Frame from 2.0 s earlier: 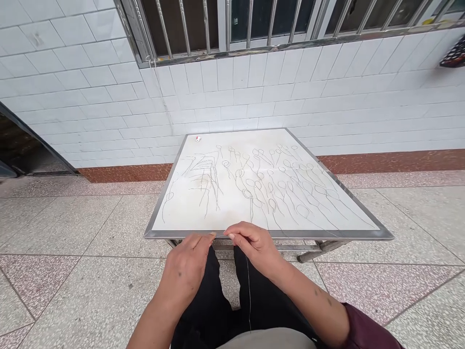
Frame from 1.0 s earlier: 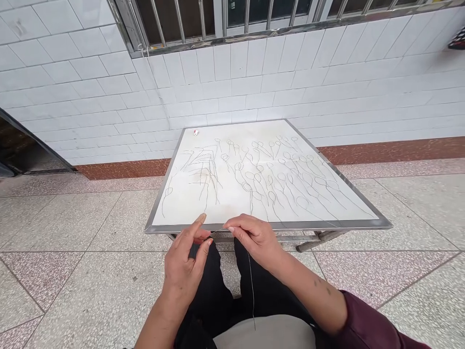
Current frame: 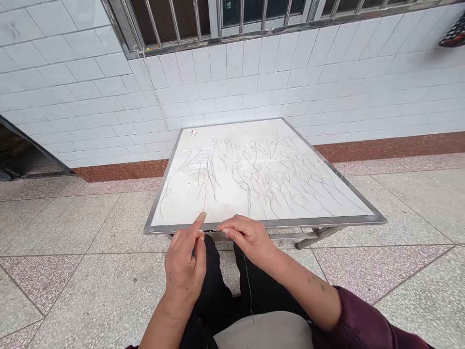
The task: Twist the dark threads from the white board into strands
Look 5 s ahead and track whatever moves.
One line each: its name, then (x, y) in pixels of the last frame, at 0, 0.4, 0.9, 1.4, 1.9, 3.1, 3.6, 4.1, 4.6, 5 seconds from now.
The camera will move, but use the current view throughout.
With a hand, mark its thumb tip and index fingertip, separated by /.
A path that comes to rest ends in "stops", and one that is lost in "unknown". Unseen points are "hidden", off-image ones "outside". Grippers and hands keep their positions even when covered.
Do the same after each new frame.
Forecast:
long dark twisted thread: (246, 267) (237, 242) (213, 232) (202, 208) (202, 202) stops
long dark looped thread: (162, 199) (162, 199) (162, 199) (162, 199) (162, 199) (187, 224) (214, 220) (221, 232) (214, 236) (216, 244)
left hand: (201, 236)/(204, 214) (195, 236)/(197, 215) (181, 234)/(175, 223) (181, 242)/(180, 234) (162, 223)/(156, 217) (178, 232)/(166, 218) (202, 238)/(192, 220) (213, 245)/(201, 224) (208, 246)/(194, 225) (212, 245)/(202, 225)
right hand: (226, 228)/(217, 232) (226, 230)/(224, 234) (213, 203)/(212, 204) (197, 187)/(199, 187) (209, 199)/(205, 202) (207, 210)/(203, 211) (220, 208)/(210, 220) (217, 220)/(213, 224) (218, 227)/(209, 227) (214, 229)/(204, 234)

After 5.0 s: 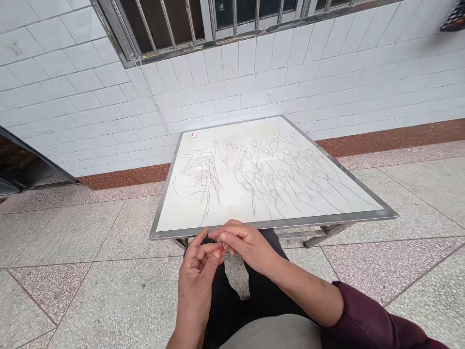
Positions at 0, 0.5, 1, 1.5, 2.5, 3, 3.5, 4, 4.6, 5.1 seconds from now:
long dark looped thread: (222, 248) (220, 249) (246, 249) (248, 256) (244, 247) (233, 244) (232, 253) (257, 276) (252, 266) (249, 264)
left hand: (218, 249)/(207, 229) (214, 247)/(203, 231) (217, 252)/(207, 229) (222, 253)/(214, 230) (211, 269)/(206, 237) (202, 275)/(194, 241) (194, 291)/(195, 255) (221, 262)/(208, 231) (213, 243)/(208, 222) (212, 247)/(214, 225)
right hand: (219, 233)/(210, 239) (221, 235)/(211, 229) (230, 231)/(218, 231) (231, 236)/(222, 237) (231, 238)/(223, 242) (227, 242)/(219, 248) (233, 245)/(223, 254) (220, 253)/(218, 248) (227, 248)/(222, 247) (226, 243)/(227, 248)

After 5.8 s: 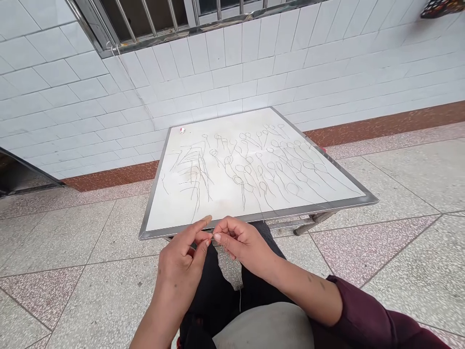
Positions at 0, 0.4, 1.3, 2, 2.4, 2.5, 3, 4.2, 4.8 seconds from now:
long dark looped thread: (236, 267) (232, 257) (216, 237) (216, 235) (215, 235) (216, 236) (209, 236) (191, 234) (202, 228)
left hand: (207, 239)/(211, 219) (210, 235)/(211, 213) (207, 222)/(201, 204) (212, 221)/(204, 208) (214, 221)/(207, 207) (214, 221)/(207, 207) (208, 219)/(203, 207) (172, 210)/(165, 197) (198, 213)/(189, 199)
right hand: (215, 236)/(216, 240) (214, 243)/(219, 232) (220, 239)/(211, 235) (221, 236)/(211, 238) (219, 238)/(211, 237) (217, 239)/(211, 237) (213, 245)/(212, 242) (236, 270)/(237, 272) (208, 233)/(206, 232)

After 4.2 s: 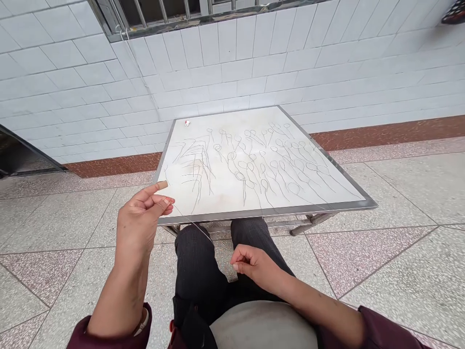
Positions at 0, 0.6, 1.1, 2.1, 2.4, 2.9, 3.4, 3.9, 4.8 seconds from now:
long dark looped thread: (193, 222) (204, 218) (206, 214) (202, 224) (198, 234) (230, 243) (231, 239) (226, 237) (235, 248)
left hand: (176, 198)/(169, 185) (202, 202)/(193, 189) (205, 202)/(197, 190) (190, 202)/(184, 190) (185, 205)/(178, 192) (202, 213)/(198, 198) (204, 231)/(201, 214) (203, 233)/(200, 214) (193, 232)/(199, 215)
right hand: (234, 261)/(235, 263) (209, 223)/(207, 222) (214, 221)/(206, 220) (222, 246)/(217, 250) (237, 247)/(235, 254) (213, 222)/(210, 223) (219, 219)/(216, 220) (215, 222)/(210, 224) (216, 225)/(208, 230)

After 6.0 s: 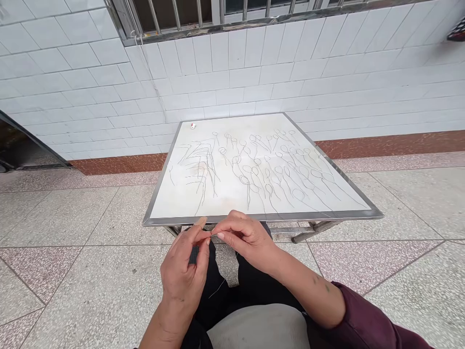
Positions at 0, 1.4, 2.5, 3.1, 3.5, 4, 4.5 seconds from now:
long dark looped thread: (217, 240) (215, 250) (247, 255) (216, 224) (209, 223) (212, 226) (196, 210)
left hand: (209, 238)/(205, 218) (204, 231)/(198, 212) (205, 235)/(201, 219) (198, 232)/(190, 215) (190, 226)/(189, 215) (212, 243)/(220, 244) (195, 222)/(196, 232)
right hand: (220, 233)/(212, 237) (217, 232)/(208, 238) (221, 232)/(216, 238) (229, 219)/(223, 226) (222, 218)/(221, 225) (209, 202)/(212, 206) (196, 192)/(197, 192)

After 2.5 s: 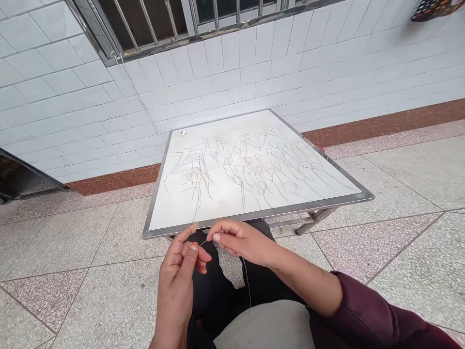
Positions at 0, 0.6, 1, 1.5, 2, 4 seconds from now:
long dark looped thread: (240, 255) (208, 229) (202, 228) (208, 230) (193, 217) (194, 213)
left hand: (197, 241)/(194, 226) (191, 238)/(183, 223) (183, 234)/(184, 222) (208, 248)/(218, 247) (192, 229)/(195, 238) (193, 226)/(199, 240)
right hand: (213, 236)/(210, 242) (219, 222)/(216, 229) (214, 221)/(215, 228) (203, 207)/(206, 211) (191, 199)/(193, 198) (163, 196)/(165, 193)

